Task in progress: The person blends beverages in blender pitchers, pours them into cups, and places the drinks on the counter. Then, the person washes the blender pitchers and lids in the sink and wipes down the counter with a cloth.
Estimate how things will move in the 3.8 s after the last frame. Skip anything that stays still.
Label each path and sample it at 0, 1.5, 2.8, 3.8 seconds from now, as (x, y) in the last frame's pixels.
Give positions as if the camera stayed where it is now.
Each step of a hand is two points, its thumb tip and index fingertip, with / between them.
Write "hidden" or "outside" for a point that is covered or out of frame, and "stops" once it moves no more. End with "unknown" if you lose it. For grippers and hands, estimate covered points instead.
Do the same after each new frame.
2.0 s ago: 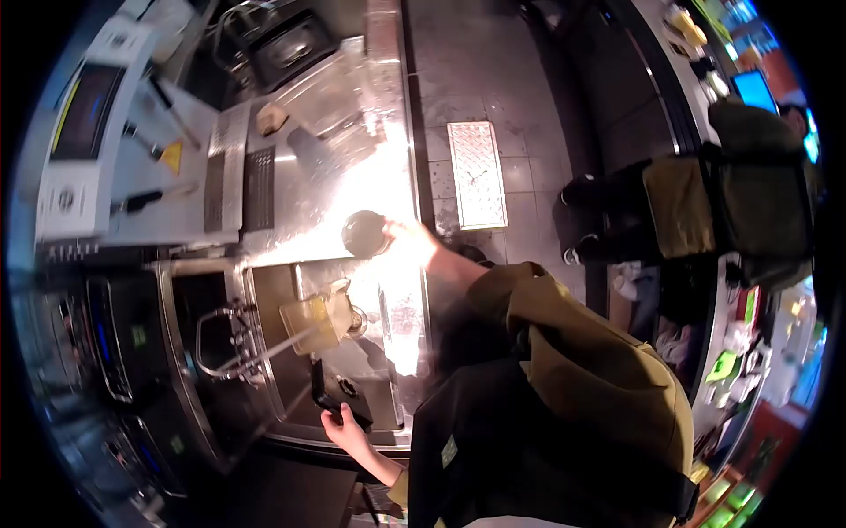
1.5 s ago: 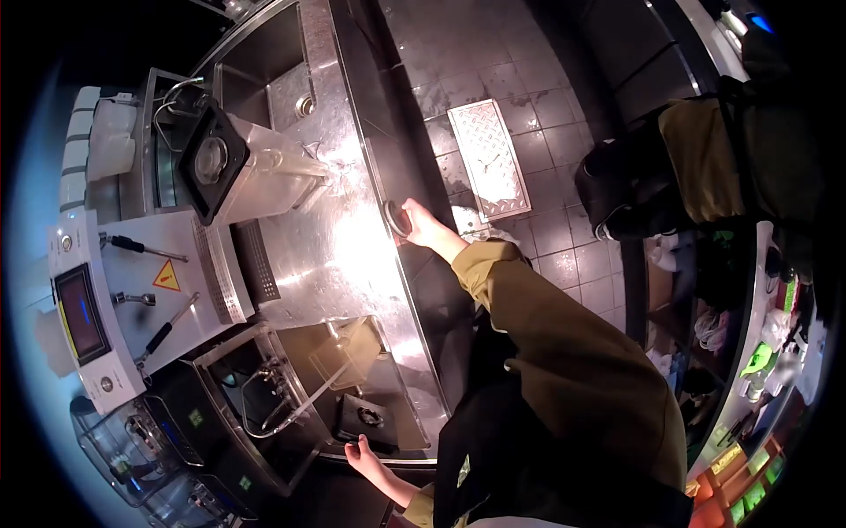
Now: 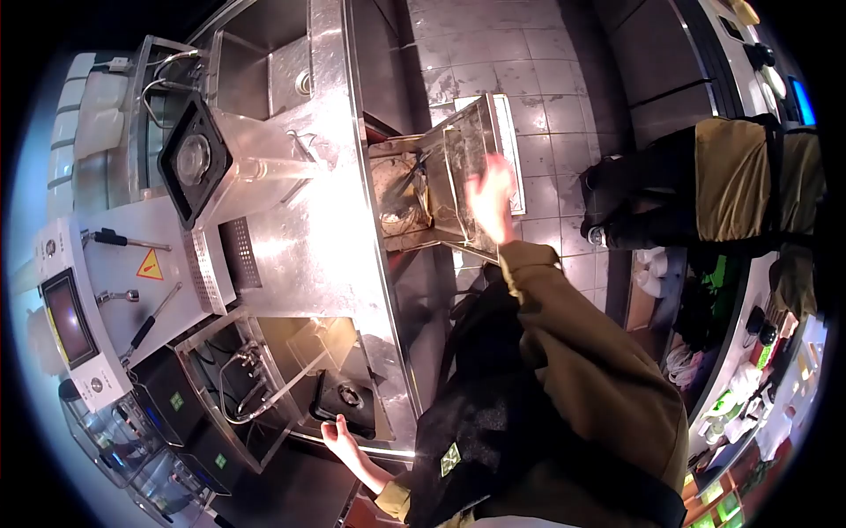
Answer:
clear blender pitcher: (321, 346) (321, 346) (323, 345) (339, 344)
black square blender lid: (345, 401) (333, 412) (266, 397) (285, 311)
left hand: (338, 415)/(338, 426) (333, 414)/(334, 414) (336, 346)/(340, 335) (338, 365)/(339, 362)
right hand: (476, 176)/(490, 168) (334, 295)/(332, 291) (282, 400)/(272, 396) (311, 324)/(299, 318)

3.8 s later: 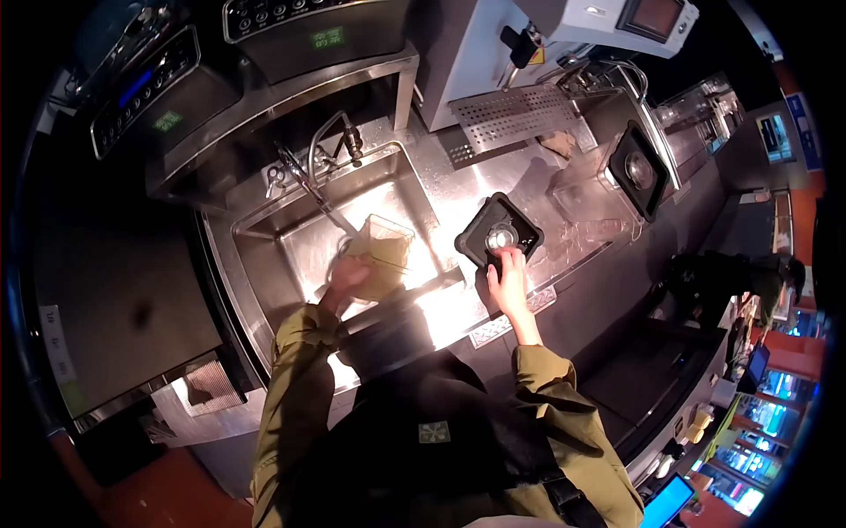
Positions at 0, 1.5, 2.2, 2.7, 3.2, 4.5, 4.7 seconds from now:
clear blender pitcher: (377, 257) (367, 248) (388, 261) (385, 328) (519, 245) (533, 261) (533, 261)
black square blender lid: (500, 235) (505, 240) (512, 234) (536, 265) (561, 217) (543, 212) (543, 212)
left hand: (366, 269)/(364, 268) (361, 269)/(351, 278) (357, 294)/(353, 284) (342, 353)/(320, 346) (493, 277)/(486, 273) (358, 199)/(343, 181) (380, 214)/(364, 201)
right hand: (495, 267)/(499, 254) (520, 290)/(521, 282) (519, 271)/(523, 263) (554, 294)/(556, 289) (573, 292)/(581, 283) (570, 310)/(579, 293) (505, 311)/(511, 291)

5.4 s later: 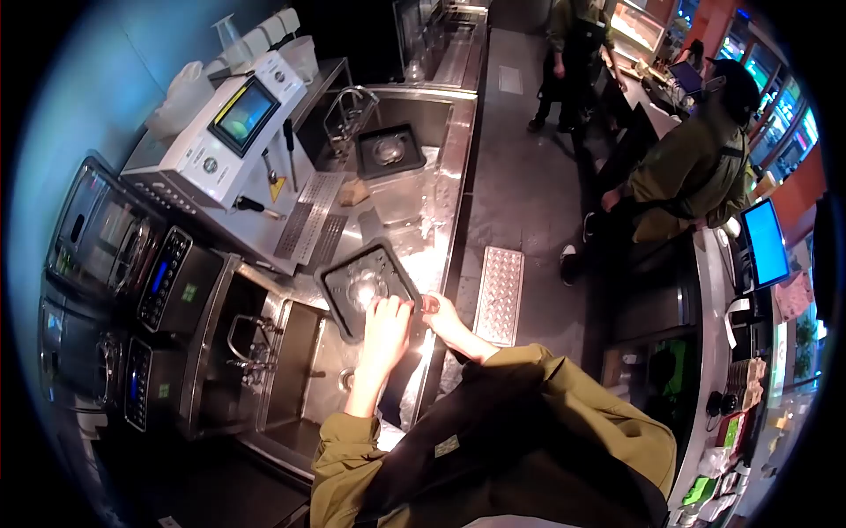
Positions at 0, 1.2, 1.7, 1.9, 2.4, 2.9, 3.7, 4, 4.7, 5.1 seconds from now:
clear blender pitcher: (390, 321) (414, 166) (414, 166) (417, 168) (426, 150) (425, 91) (346, 24) (327, 31) (317, 43) hidden
black square blender lid: (368, 288) (387, 151) (386, 150) (387, 153) (394, 144) (403, 74) (329, 5) (307, 12) (301, 19) hidden
clear blender pitcher with black lid: (391, 172) (374, 53) (265, 89) (255, 93) (255, 94) (255, 94) (255, 94) (255, 94) (255, 94) hidden
left hand: (409, 318)/(409, 305) (445, 187)/(426, 192) (438, 184)/(425, 189) (439, 183)/(429, 188) (466, 161)/(449, 167) (451, 206)/(446, 216) (428, 134)/(420, 142) (432, 134)/(425, 143) (434, 162)/(427, 175) (454, 260)/(444, 268)
right hand: (423, 318)/(422, 307) (424, 46)/(419, 35) (294, 74)/(290, 70) (279, 76)/(275, 72) (443, 139)/(422, 137) (442, 87)/(438, 82) (354, 25)/(352, 20) (331, 28)/(331, 26) (383, 110)/(382, 110) (360, 194)/(351, 193)

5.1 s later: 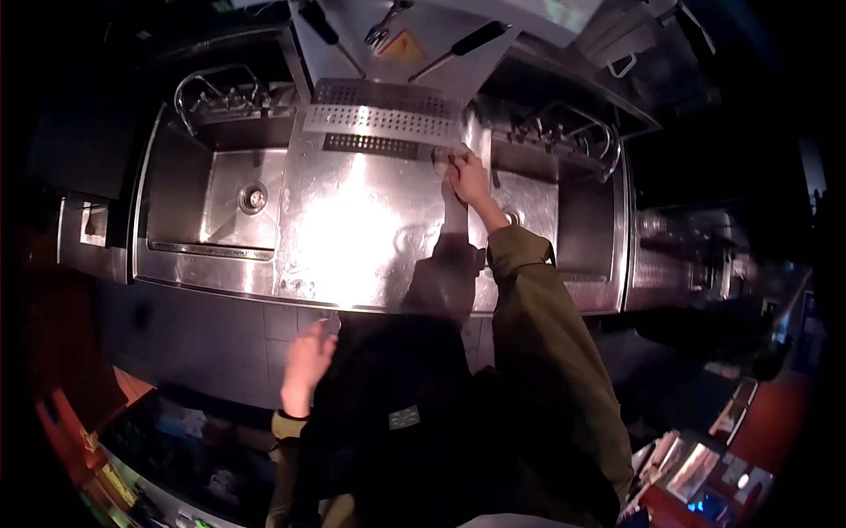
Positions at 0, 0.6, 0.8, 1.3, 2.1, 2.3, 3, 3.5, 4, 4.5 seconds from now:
brown cleaning cloth: (449, 161) (439, 267) (421, 270) (386, 282) (284, 232) (362, 269) (251, 212) (446, 239) (262, 203) (420, 194)
left hand: (333, 337)/(326, 322) (271, 356)/(268, 341) (253, 368)/(250, 354) (181, 336)/(184, 326) (152, 320)/(154, 309) (157, 320)/(159, 309) (171, 314)/(174, 301) unknown
right hand: (452, 175)/(453, 160) (435, 272)/(445, 255) (417, 274)/(428, 256) (379, 293)/(390, 280) (283, 252)/(290, 236) (360, 277)/(368, 261) (254, 213)/(256, 202) (435, 244)/(441, 236) (270, 193)/(269, 187) (416, 193)/(417, 184)

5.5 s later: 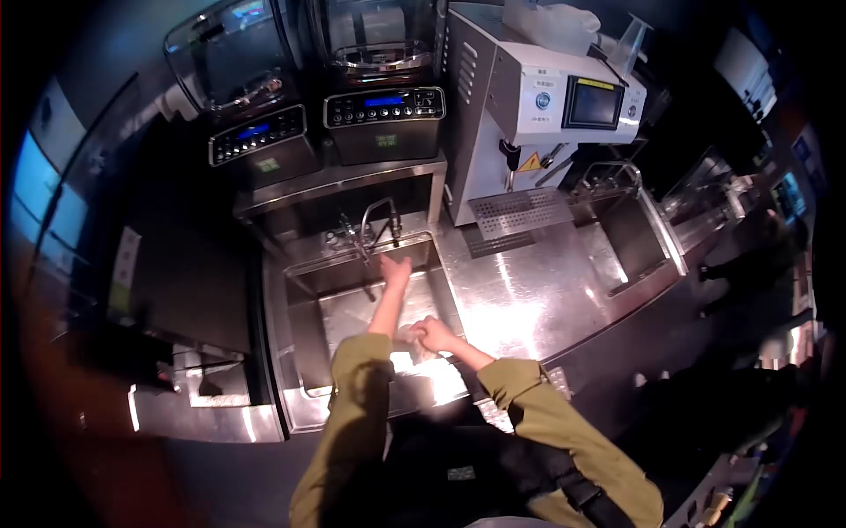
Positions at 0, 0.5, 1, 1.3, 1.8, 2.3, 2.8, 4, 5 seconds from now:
brown cleaning cloth: (416, 343) (409, 326) (380, 305) (359, 301) (367, 305) (367, 307) (358, 301) stops
left hand: (404, 256)/(377, 252) (405, 255)/(398, 253) (359, 254)/(342, 236) (337, 266)/(329, 250) (364, 296)/(362, 297) (354, 300)/(356, 299) (348, 294)/(347, 295) (351, 287)/(354, 283) (352, 287)/(354, 290)
right hand: (420, 335)/(409, 332) (413, 322)/(410, 317) (378, 287)/(371, 285) (358, 285)/(353, 287) (379, 295)/(379, 297) (373, 311)/(370, 297) (362, 303)/(366, 296) (365, 298)/(365, 296) (364, 281)/(363, 283)

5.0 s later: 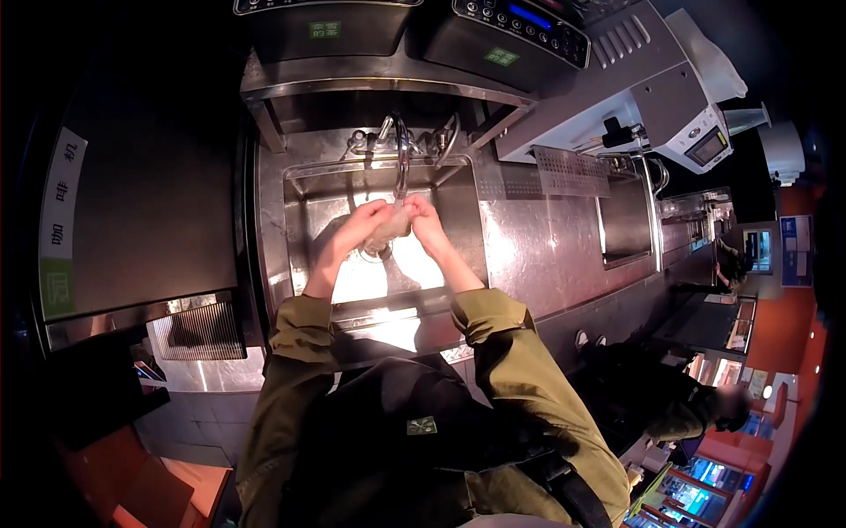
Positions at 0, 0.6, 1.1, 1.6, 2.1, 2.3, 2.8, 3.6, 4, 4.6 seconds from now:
brown cleaning cloth: (390, 226) (398, 225) (418, 231) (397, 226) (391, 226) (392, 215) (393, 224) (375, 244) (367, 254) (405, 271)
chrome faucet: (398, 145) (398, 145) (398, 145) (398, 145) (398, 145) (398, 145) (401, 151) (388, 156) (381, 154) (381, 154)
left hand: (389, 211)/(390, 215) (404, 219)/(399, 216) (381, 210)/(382, 210) (387, 214)/(389, 219) (377, 205)/(375, 200) (379, 203)/(384, 201) (388, 213)/(396, 214) (380, 213)/(381, 215) (365, 237)/(368, 249) (411, 261)/(414, 251)
right hand: (404, 206)/(403, 208) (409, 206)/(411, 208) (431, 213)/(425, 212) (414, 205)/(413, 214) (403, 207)/(387, 208) (393, 220)/(389, 209) (412, 174)/(425, 152) (399, 179)/(407, 165) (408, 252)/(403, 247) (468, 305)/(461, 297)

